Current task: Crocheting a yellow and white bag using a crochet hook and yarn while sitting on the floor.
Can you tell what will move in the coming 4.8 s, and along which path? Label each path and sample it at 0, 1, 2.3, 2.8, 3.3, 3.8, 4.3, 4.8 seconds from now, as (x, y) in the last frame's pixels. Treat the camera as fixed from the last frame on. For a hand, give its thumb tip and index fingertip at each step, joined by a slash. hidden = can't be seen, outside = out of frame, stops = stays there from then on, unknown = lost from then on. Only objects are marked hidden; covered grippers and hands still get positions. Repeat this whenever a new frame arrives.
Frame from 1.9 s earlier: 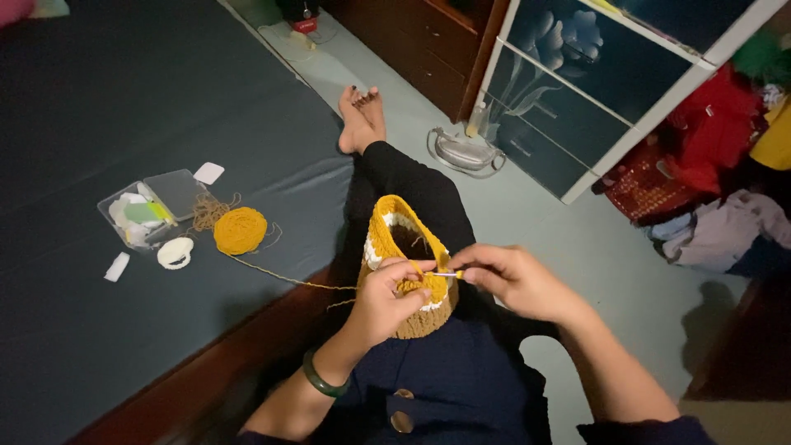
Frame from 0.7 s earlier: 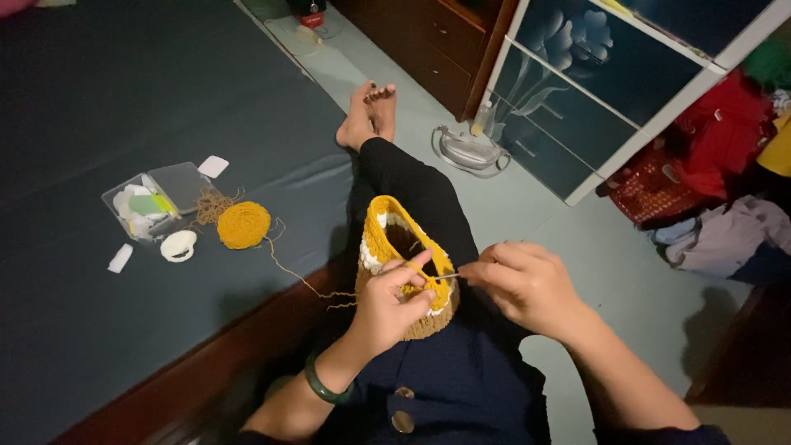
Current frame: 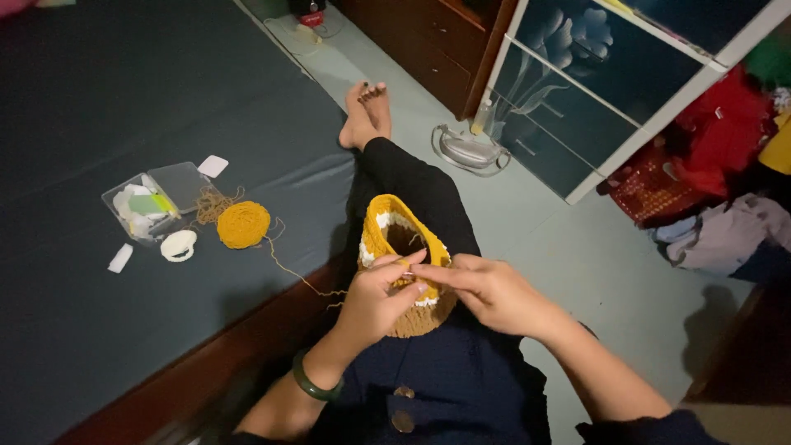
yellow-handled crochet hook: (426, 274) (434, 273) (444, 279) (448, 285) (433, 281) (431, 274) (448, 276) (454, 283)
left hand: (420, 292)/(425, 264) (419, 287)/(422, 272) (410, 285)/(408, 278) (422, 291)/(414, 276) (421, 293)/(414, 292) (423, 281)/(414, 247) (423, 295)/(422, 274) (424, 295)/(428, 278)
right hand: (454, 284)/(417, 268) (455, 281)/(430, 270) (453, 292)/(428, 277) (459, 291)/(428, 281) (449, 288)/(418, 272) (436, 284)/(420, 266) (464, 274)/(455, 276) (464, 286)/(444, 276)

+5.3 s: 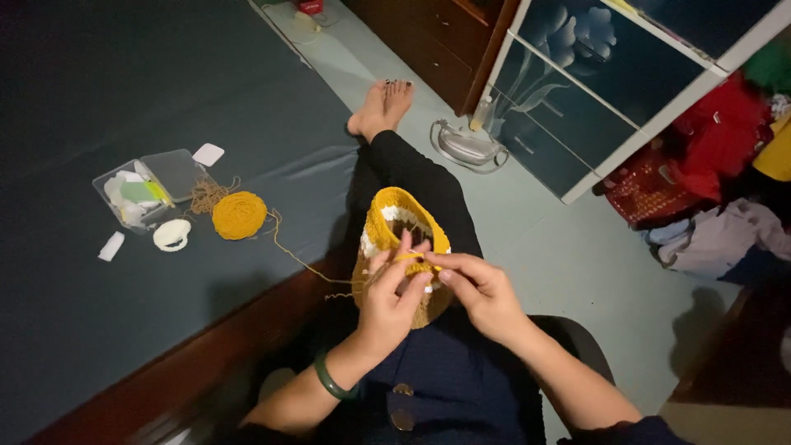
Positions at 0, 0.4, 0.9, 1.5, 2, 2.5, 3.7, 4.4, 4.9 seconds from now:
yellow, white and brown crocheted bag: (404, 256) (407, 258) (412, 258) (410, 256) (407, 252) (411, 259) (388, 253) (389, 260) (389, 260)
yellow-handled crochet hook: (438, 268) (452, 271) (470, 280) (434, 271) (428, 258) (436, 268) (428, 282) (436, 277) (433, 272)
left hand: (431, 271)/(424, 246) (434, 288)/(428, 263) (438, 305)/(440, 291) (420, 284)/(423, 272) (399, 267)/(404, 232) (415, 280)/(412, 273) (418, 281)/(410, 273) (418, 287)/(413, 279) (419, 272)/(416, 246)
right hand: (443, 276)/(426, 262) (471, 269)/(458, 270) (490, 261)/(484, 276) (450, 278)/(428, 265) (437, 270)/(415, 249) (453, 276)/(428, 265) (435, 288)/(420, 273) (447, 280)/(423, 268) (441, 278)/(422, 262)

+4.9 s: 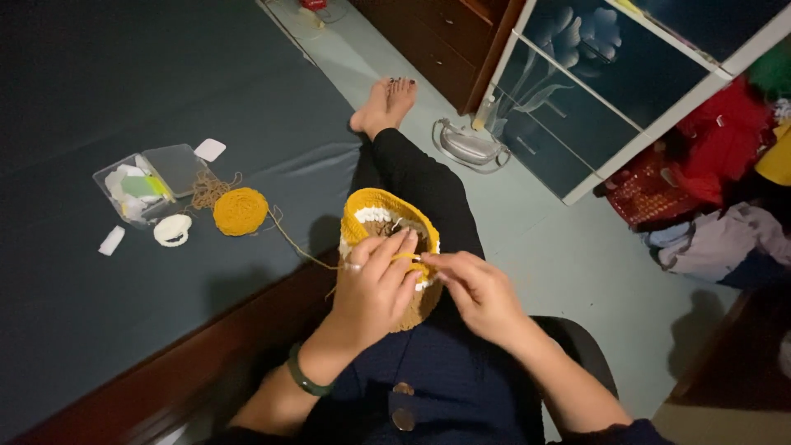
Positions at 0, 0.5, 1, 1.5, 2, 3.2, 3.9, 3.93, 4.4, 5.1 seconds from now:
yellow, white and brown crocheted bag: (392, 256) (394, 260) (396, 262) (395, 256) (398, 257) (405, 258) stops
yellow-handled crochet hook: (435, 269) (443, 267) (458, 273) (436, 268) (444, 268) (430, 265) (435, 277) (435, 277) (450, 276) (439, 277)
left hand: (422, 269)/(419, 242) (418, 284)/(414, 267) (426, 292)/(425, 279) (419, 271)/(420, 239) (426, 283)/(422, 265) (406, 265)/(414, 242) (408, 284)/(415, 265) (408, 286)/(412, 270) (407, 281)/(409, 269) (407, 277)/(410, 265)
right hand: (443, 276)/(424, 259) (462, 268)/(447, 268) (480, 270)/(467, 273) (450, 273)/(424, 259) (457, 271)/(451, 270) (453, 275)/(423, 260) (458, 275)/(424, 274) (459, 274)/(425, 274) (463, 281)/(430, 276) (444, 290)/(418, 274)

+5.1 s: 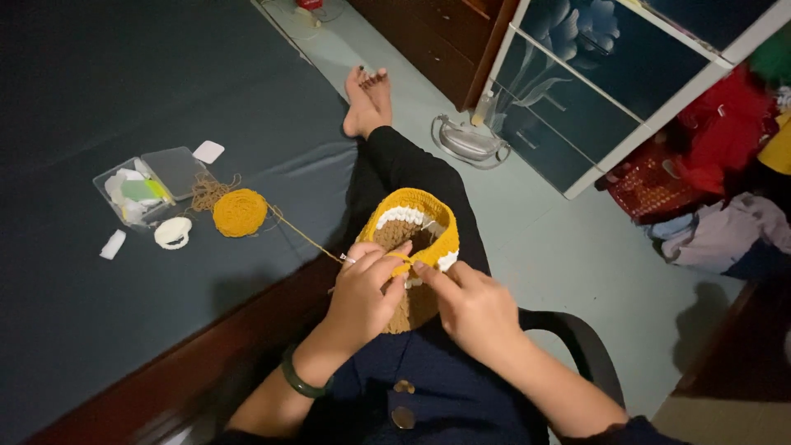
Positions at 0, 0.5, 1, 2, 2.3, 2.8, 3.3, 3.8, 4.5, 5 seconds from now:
yellow-handled crochet hook: (439, 274) (453, 278) (441, 277) (446, 268) (455, 271) (446, 275) (433, 265) (451, 275) (450, 283) (437, 266)
left hand: (407, 275)/(409, 263) (423, 288)/(419, 250) (420, 287)/(418, 278) (427, 288)/(427, 258) (431, 292)/(430, 258) (430, 291)/(430, 271) (426, 271)/(418, 245) (432, 298)/(422, 292) (431, 297)/(425, 293) (414, 272)/(411, 229)
right hand: (444, 288)/(418, 272) (461, 284)/(430, 270) (449, 282)/(424, 268) (464, 267)/(449, 266) (482, 259)/(460, 270) (461, 277)/(434, 267) (444, 271)/(426, 257) (475, 268)/(454, 270) (459, 285)/(435, 272) (444, 275)/(424, 253)

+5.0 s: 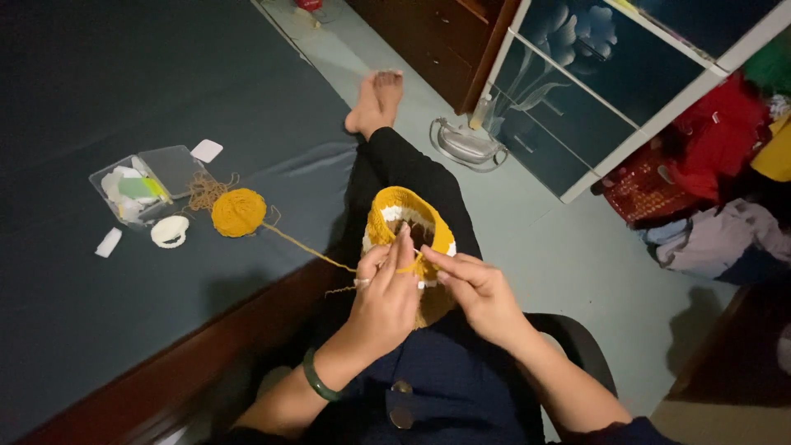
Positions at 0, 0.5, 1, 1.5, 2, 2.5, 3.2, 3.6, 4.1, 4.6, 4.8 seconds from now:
yellow-handled crochet hook: (436, 267) (458, 270) (459, 277) (447, 280) (435, 284) (443, 285) (440, 273) (451, 270) (463, 276) (436, 273) (437, 268)
left hand: (413, 272)/(411, 230) (410, 286)/(422, 267) (412, 285)/(424, 272) (415, 281)/(420, 277) (421, 295)/(411, 252) (413, 286)/(422, 278) (424, 283)/(424, 268) (420, 292)/(420, 266) (421, 298)/(431, 280) (423, 273)/(413, 234) (429, 279)/(425, 254)
right hand: (443, 276)/(423, 254) (471, 272)/(437, 269) (471, 285)/(437, 275) (456, 294)/(431, 276) (443, 292)/(425, 275) (464, 297)/(435, 279) (445, 284)/(436, 264) (470, 265)/(455, 270) (473, 271)/(459, 273) (447, 278)/(425, 263) (445, 279)/(433, 261)

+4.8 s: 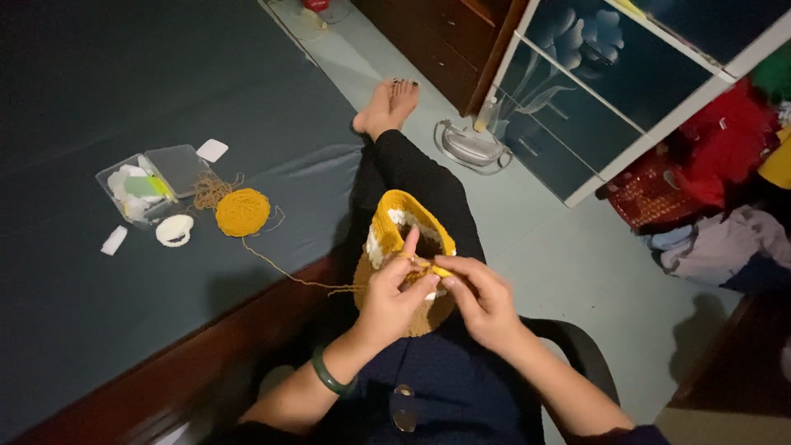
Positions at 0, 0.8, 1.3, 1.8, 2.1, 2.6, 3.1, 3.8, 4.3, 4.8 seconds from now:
yellow-handled crochet hook: (440, 271) (475, 286) (438, 273) (447, 271) (461, 281) (459, 292) (448, 292) (435, 285) (434, 288) (443, 279)
left hand: (432, 282)/(428, 256) (425, 304)/(433, 298) (420, 281)/(424, 272) (410, 279)/(422, 262) (412, 289)/(416, 276) (407, 292)/(412, 284) (406, 288)/(411, 278) (410, 286)/(416, 249) (422, 290)/(410, 268) (422, 292)/(405, 238)
right hand: (448, 281)/(436, 263) (488, 278)/(477, 283) (451, 279)/(423, 262) (459, 278)/(433, 268) (471, 289)/(438, 280) (468, 308)/(436, 280) (458, 307)/(431, 281) (454, 311)/(427, 277) (440, 296)/(429, 278) (456, 291)/(447, 280)

